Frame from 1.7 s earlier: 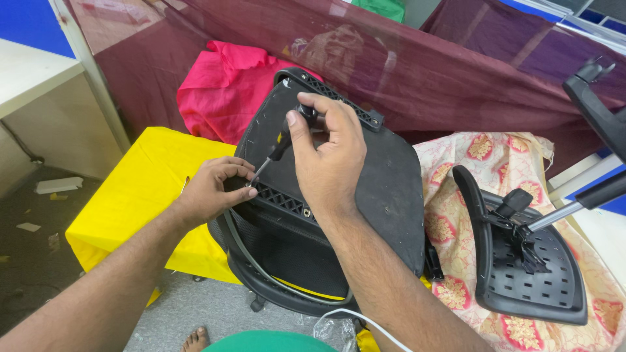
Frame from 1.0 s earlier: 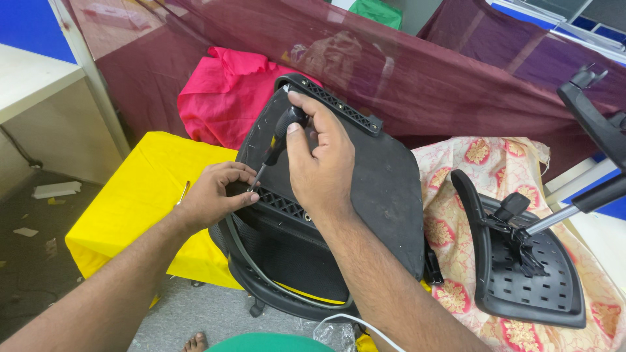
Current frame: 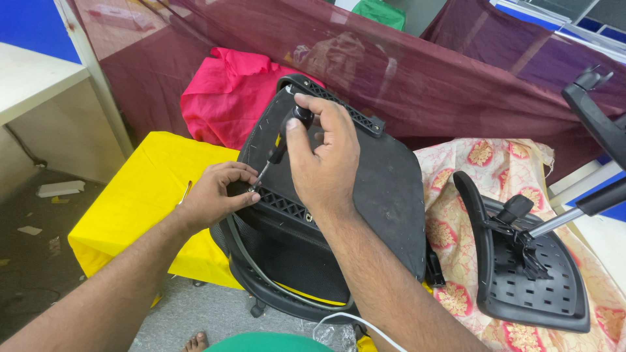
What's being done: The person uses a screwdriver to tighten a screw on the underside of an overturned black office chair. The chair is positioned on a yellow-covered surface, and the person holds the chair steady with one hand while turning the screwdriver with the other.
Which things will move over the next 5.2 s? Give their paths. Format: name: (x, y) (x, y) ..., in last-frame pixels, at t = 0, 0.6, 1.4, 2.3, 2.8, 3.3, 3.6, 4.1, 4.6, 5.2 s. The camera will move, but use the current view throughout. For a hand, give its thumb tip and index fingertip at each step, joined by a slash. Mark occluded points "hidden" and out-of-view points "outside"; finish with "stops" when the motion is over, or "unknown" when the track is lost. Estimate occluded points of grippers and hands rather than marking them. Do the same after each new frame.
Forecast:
right hand: (293, 119)/(296, 97) (281, 114)/(296, 100) (293, 112)/(310, 104) (289, 117)/(303, 105) (292, 118)/(305, 108) (297, 119)/(311, 106) (297, 121)/(303, 99) (297, 119)/(309, 89) (298, 120)/(310, 92) (292, 115)/(291, 94)

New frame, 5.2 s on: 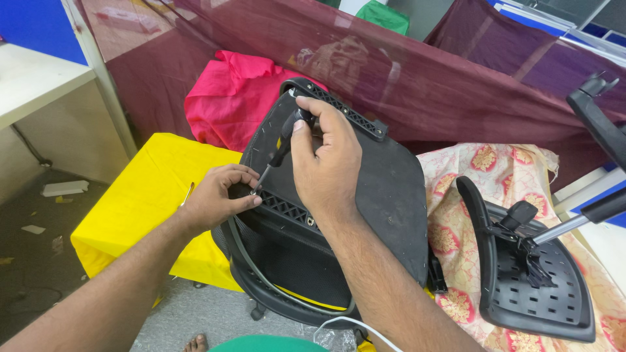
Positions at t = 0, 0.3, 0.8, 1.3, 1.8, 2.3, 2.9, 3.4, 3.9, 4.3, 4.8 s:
right hand: (297, 120)/(297, 98) (291, 118)/(296, 102) (291, 122)/(300, 101) (292, 123)/(313, 90) (301, 123)/(312, 96) (296, 123)/(301, 92) (287, 126)/(298, 106) (288, 125)/(301, 111) (287, 126)/(294, 114) stops

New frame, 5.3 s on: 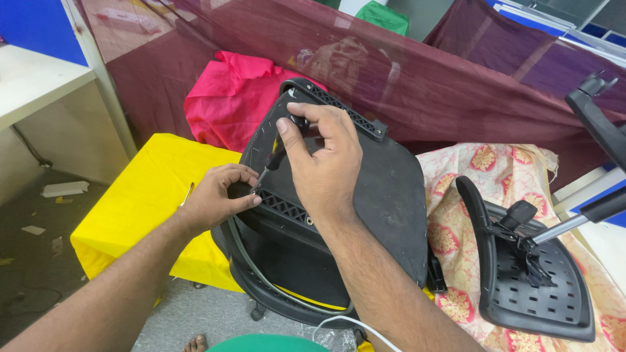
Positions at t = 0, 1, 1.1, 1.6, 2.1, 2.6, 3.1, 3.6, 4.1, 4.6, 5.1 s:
right hand: (282, 123)/(291, 107) (298, 128)/(310, 95) (299, 123)/(299, 95) (282, 123)/(286, 96) (277, 128)/(293, 108) (277, 128)/(297, 106) (281, 129)/(293, 111) (290, 127)/(297, 112) (283, 134)/(292, 108) (276, 136)/(305, 115) (275, 133)/(308, 120)

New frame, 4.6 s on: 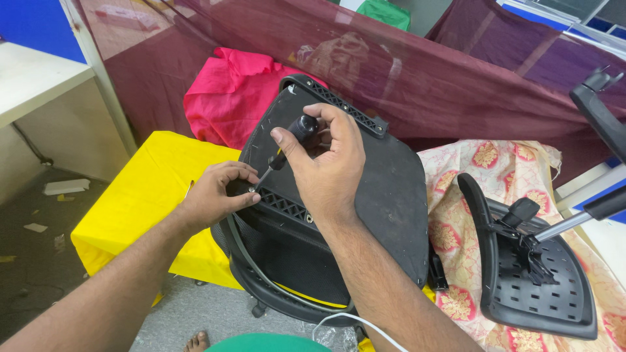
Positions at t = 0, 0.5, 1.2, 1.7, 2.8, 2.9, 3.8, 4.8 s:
right hand: (275, 133)/(305, 111) (274, 130)/(307, 116) (274, 127)/(312, 124) (286, 126)/(311, 90) (278, 125)/(307, 113) (273, 126)/(298, 106) (280, 128)/(309, 112) (299, 126)/(303, 95)

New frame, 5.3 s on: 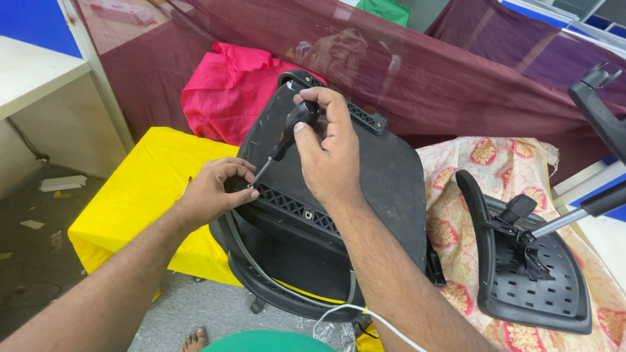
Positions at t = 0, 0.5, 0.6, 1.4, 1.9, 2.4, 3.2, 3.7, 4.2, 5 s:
right hand: (298, 122)/(301, 92) (287, 120)/(310, 106) (286, 117)/(308, 106) (293, 116)/(318, 109) (294, 112)/(326, 116) (278, 123)/(311, 127) (284, 111)/(300, 102) (298, 117)/(303, 101) (302, 123)/(318, 97) (301, 114)/(308, 92)

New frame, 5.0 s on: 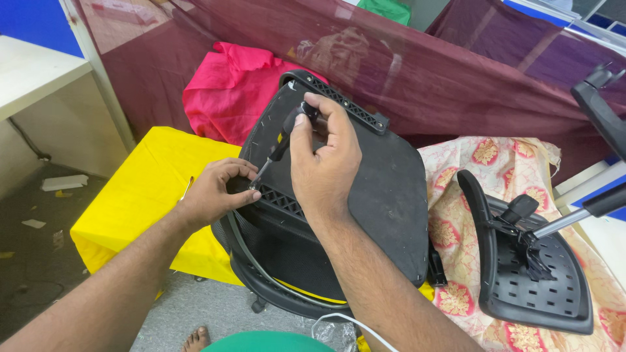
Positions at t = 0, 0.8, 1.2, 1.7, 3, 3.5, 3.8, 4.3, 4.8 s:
right hand: (301, 115)/(309, 93) (280, 121)/(293, 104) (302, 115)/(301, 93) (296, 116)/(297, 92) (294, 113)/(308, 78) (298, 120)/(309, 83) (283, 113)/(292, 98) (289, 113)/(306, 81) (289, 114)/(303, 79)

